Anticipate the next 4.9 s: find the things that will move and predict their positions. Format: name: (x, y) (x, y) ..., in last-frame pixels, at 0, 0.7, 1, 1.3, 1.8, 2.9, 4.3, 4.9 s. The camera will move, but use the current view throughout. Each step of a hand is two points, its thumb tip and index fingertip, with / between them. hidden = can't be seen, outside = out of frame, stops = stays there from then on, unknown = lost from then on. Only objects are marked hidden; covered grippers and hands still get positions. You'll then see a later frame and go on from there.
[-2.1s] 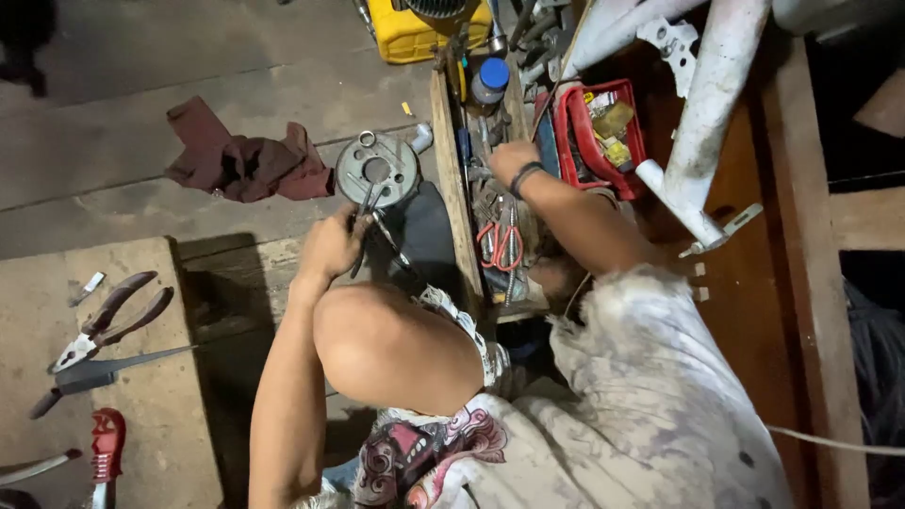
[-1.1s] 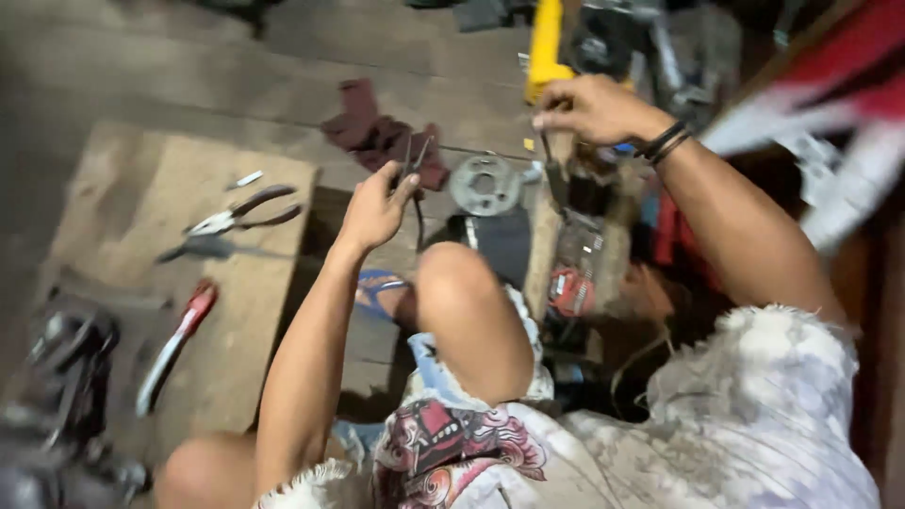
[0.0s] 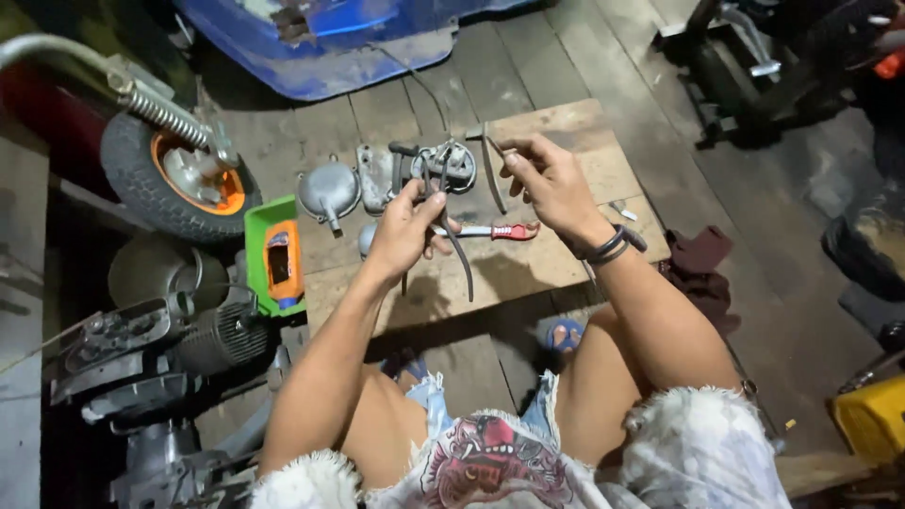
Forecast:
dark long-nose circlip pliers: (436, 212) (407, 255) (393, 257) (397, 265) (386, 277) (356, 272) (346, 265) (345, 263)
small file with brown handle: (544, 205) (489, 227) (470, 216) (473, 223) (461, 201) (403, 260) stops
left hand: (437, 198)/(440, 195) (412, 251)/(413, 232) (403, 250)/(400, 232) (408, 258)/(402, 224) (393, 273)/(409, 251) (349, 250)/(348, 215) (361, 247)/(349, 217) (362, 242)/(345, 219)
right hand: (513, 157)/(501, 145) (438, 219)/(423, 209) (421, 218)/(409, 211) (418, 222)/(409, 218) (417, 186)/(409, 173) (378, 235)/(368, 221) (377, 226)/(372, 220) (370, 238)/(369, 233)

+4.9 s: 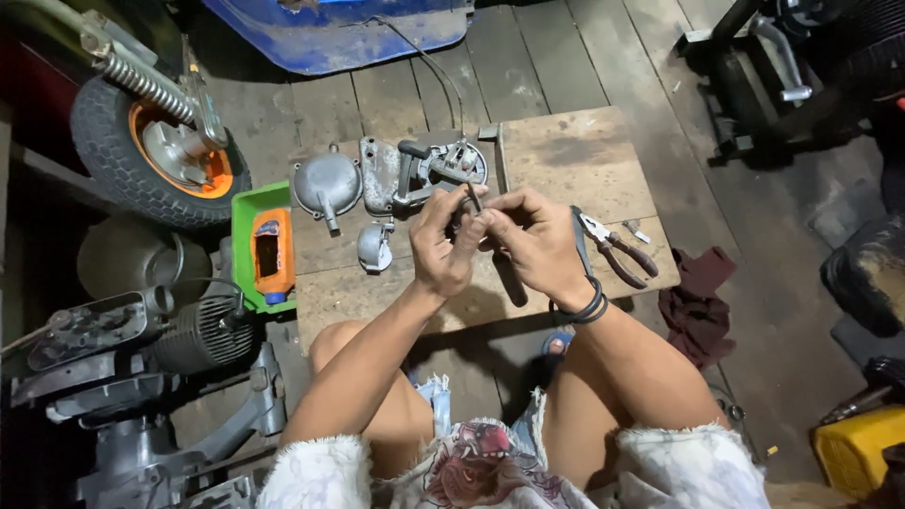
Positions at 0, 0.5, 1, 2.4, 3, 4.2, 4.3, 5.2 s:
dark long-nose circlip pliers: (461, 223) (452, 231) (453, 237) (450, 236) (453, 240) (457, 241) (457, 240) (449, 241)
small file with brown handle: (496, 246) (491, 238) (487, 236) (486, 241) (517, 238) (490, 248) stops
left hand: (489, 215)/(484, 187) (475, 211)/(478, 188) (471, 205)/(474, 183) (464, 211)/(470, 183) (443, 206)/(452, 165) (473, 219)/(462, 189) (472, 217)/(461, 188) (469, 212)/(460, 184)
right hand: (487, 215)/(486, 211) (483, 202)/(482, 200) (481, 193)/(478, 192) (476, 209)/(476, 207) (506, 194)/(508, 193) (483, 218)/(482, 213) (482, 217)/(481, 212) (479, 210)/(477, 205)

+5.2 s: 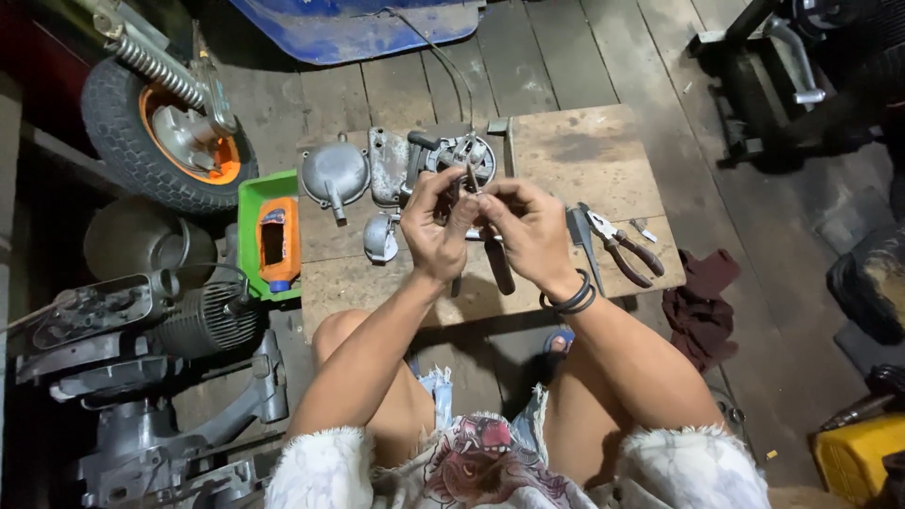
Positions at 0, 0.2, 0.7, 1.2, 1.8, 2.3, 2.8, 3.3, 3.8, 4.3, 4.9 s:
left hand: (475, 198)/(466, 170) (475, 199)/(467, 175) (479, 198)/(470, 176) (473, 189)/(467, 169) (469, 184)/(463, 165) (461, 181)/(461, 163) (464, 185)/(464, 168) (475, 190)/(471, 172) stops

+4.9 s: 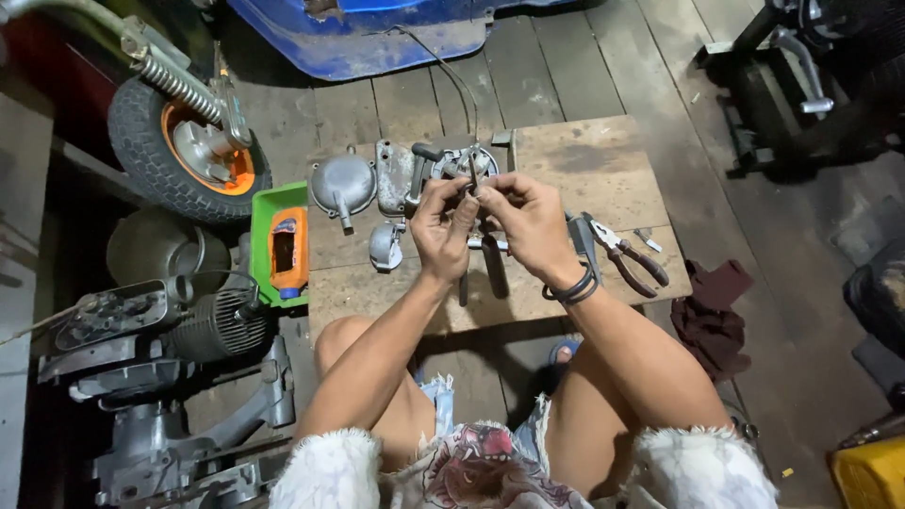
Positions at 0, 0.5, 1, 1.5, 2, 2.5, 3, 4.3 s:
dark long-nose circlip pliers: (461, 233) (459, 238) (455, 235) (454, 235) (453, 238) (452, 238) (447, 238) (448, 255)
small file with brown handle: (485, 226) (486, 226) (485, 223) (489, 225) (487, 229) (528, 229) (516, 226) (529, 235)
left hand: (476, 200)/(473, 182) (474, 202)/(473, 184) (472, 200)/(472, 183) (477, 200)/(475, 181) (473, 199)/(472, 180) (441, 186)/(450, 175) (423, 184)/(448, 173) (423, 201)/(462, 194)
right hand: (482, 194)/(483, 191) (485, 196)/(484, 193) (482, 194)/(481, 190) (486, 191)/(486, 189) (485, 192)/(484, 192) (537, 170)/(530, 175) (515, 180)/(508, 172) (520, 188)/(507, 180)

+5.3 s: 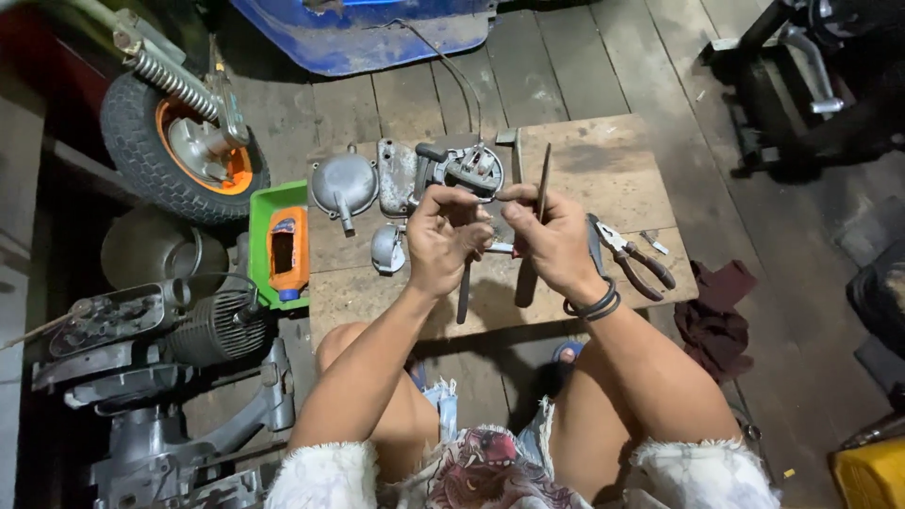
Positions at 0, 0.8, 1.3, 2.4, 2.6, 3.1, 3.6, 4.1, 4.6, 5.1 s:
dark long-nose circlip pliers: (467, 257) (465, 254) (460, 228) (477, 220) (473, 222) (469, 217) (467, 215) (477, 217) (484, 217) (487, 218)
small file with brown handle: (536, 226) (540, 227) (539, 227) (543, 225) (555, 215) (529, 222) hidden hidden hidden hidden
left hand: (489, 226)/(471, 198) (481, 212)/(478, 196) (493, 221)/(483, 209) (513, 217)/(502, 205) (511, 214)/(487, 202) (479, 188)/(460, 179) (434, 171)/(429, 144) (435, 171)/(443, 140) (467, 192)/(476, 150) (497, 223)/(494, 160)
right hand: (509, 207)/(506, 197) (519, 210)/(512, 203) (506, 212)/(503, 209) (517, 206)/(514, 211) (534, 195)/(530, 195) (497, 211)/(496, 208) (474, 251)/(476, 204) (483, 246)/(473, 209) (491, 247)/(475, 199) (497, 243)/(481, 200)

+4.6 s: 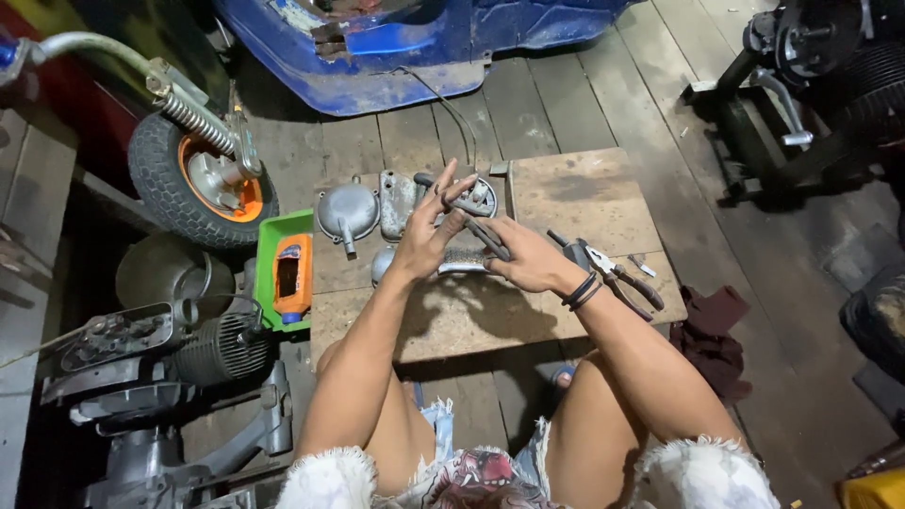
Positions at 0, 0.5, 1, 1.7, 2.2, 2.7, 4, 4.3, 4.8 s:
dark long-nose circlip pliers: (484, 236) (486, 237) (487, 238) (493, 238) (494, 238) (496, 250) (521, 279) (526, 288) (523, 256)
small file with brown handle: hidden hidden hidden hidden hidden hidden (592, 294) (601, 310) (601, 307)
left hand: (467, 212)/(476, 174) (495, 240)/(492, 183) (491, 239)/(493, 179) (488, 228)/(490, 202) (479, 229)/(462, 231) (459, 201)/(445, 218) (475, 290)/(474, 278) (487, 289)/(487, 276) (488, 239)/(487, 230)
right hand: (490, 265)/(475, 221) (496, 261)/(481, 221) (497, 258)/(483, 230) (509, 253)/(500, 227) (511, 259)/(506, 231) (514, 262)/(512, 238) (543, 287)/(546, 279) (537, 300)/(542, 292) (530, 277)/(529, 266)

